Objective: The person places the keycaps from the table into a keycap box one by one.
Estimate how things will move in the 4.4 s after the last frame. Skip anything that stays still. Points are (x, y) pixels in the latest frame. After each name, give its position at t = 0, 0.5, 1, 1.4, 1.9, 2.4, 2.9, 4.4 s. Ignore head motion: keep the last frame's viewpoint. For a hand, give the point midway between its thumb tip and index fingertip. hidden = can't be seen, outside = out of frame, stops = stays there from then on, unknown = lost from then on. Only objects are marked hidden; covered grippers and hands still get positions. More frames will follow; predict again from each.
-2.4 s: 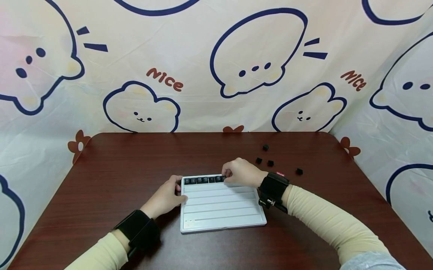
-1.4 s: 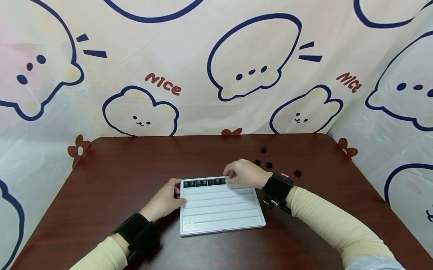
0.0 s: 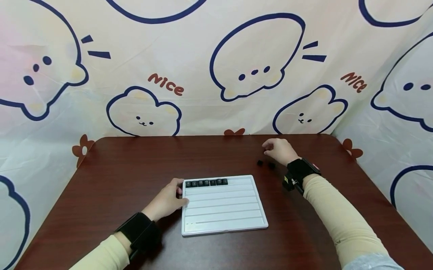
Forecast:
black keycap: (265, 150) (265, 149) (266, 149) (265, 151) (265, 154) (263, 158) (260, 162) (241, 174)
right hand: (271, 150) (270, 149) (272, 148) (271, 151) (271, 154) (269, 159) (266, 163) (250, 175)

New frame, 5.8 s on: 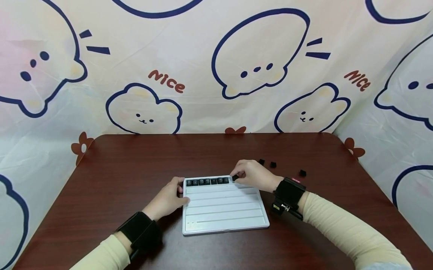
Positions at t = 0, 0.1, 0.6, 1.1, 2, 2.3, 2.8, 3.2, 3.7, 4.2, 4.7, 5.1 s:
black keycap: (302, 173) (302, 173) (302, 173) (302, 173) (302, 173) (302, 173) (302, 173) (302, 173) (302, 173) (303, 173) (301, 171) (292, 170)
right hand: (241, 181) (240, 181) (240, 182) (239, 182) (242, 182) (247, 179) (263, 174) (285, 171) (306, 173) (308, 173) (305, 172) (297, 170)

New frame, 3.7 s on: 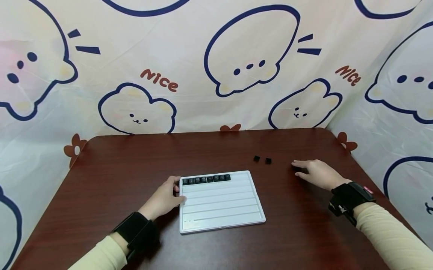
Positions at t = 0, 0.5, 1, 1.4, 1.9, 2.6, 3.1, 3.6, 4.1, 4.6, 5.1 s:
black keycap: (297, 169) (297, 168) (295, 167) (286, 166) (277, 164) (265, 165) (255, 166) (252, 165) (245, 168) (241, 168) (238, 170)
right hand: (301, 168) (302, 169) (300, 167) (291, 165) (284, 164) (272, 165) (263, 164) (257, 166) (253, 169) (248, 170) (245, 171)

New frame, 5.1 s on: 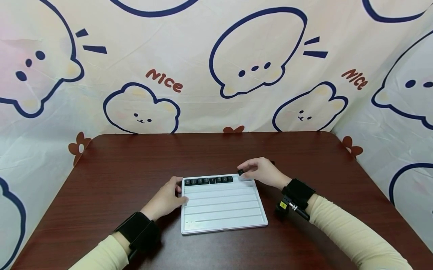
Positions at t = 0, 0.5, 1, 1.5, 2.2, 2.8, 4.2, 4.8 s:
right hand: (248, 173) (245, 175) (243, 178) (243, 180) (244, 180) (244, 180) (276, 164) (278, 163)

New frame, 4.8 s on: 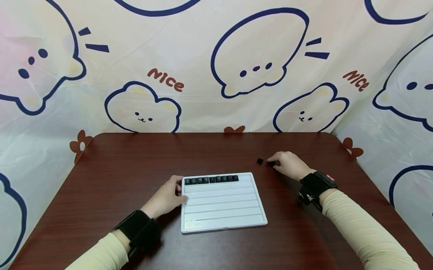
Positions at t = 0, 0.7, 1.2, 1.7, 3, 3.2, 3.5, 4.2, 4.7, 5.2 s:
black keycap: (272, 164) (271, 163) (269, 163) (268, 164) (260, 166) (259, 166) (255, 165) (248, 172) (244, 173) (241, 176)
right hand: (279, 164) (277, 164) (276, 164) (275, 164) (265, 167) (264, 167) (260, 166) (253, 174) (249, 175) (247, 178)

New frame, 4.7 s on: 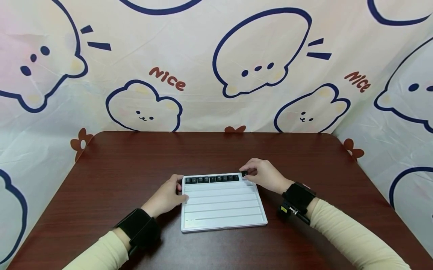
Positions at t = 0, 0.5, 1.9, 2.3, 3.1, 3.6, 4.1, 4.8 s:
right hand: (250, 175) (247, 178) (248, 178) (250, 178) (264, 162) (267, 161) (267, 161) (271, 163)

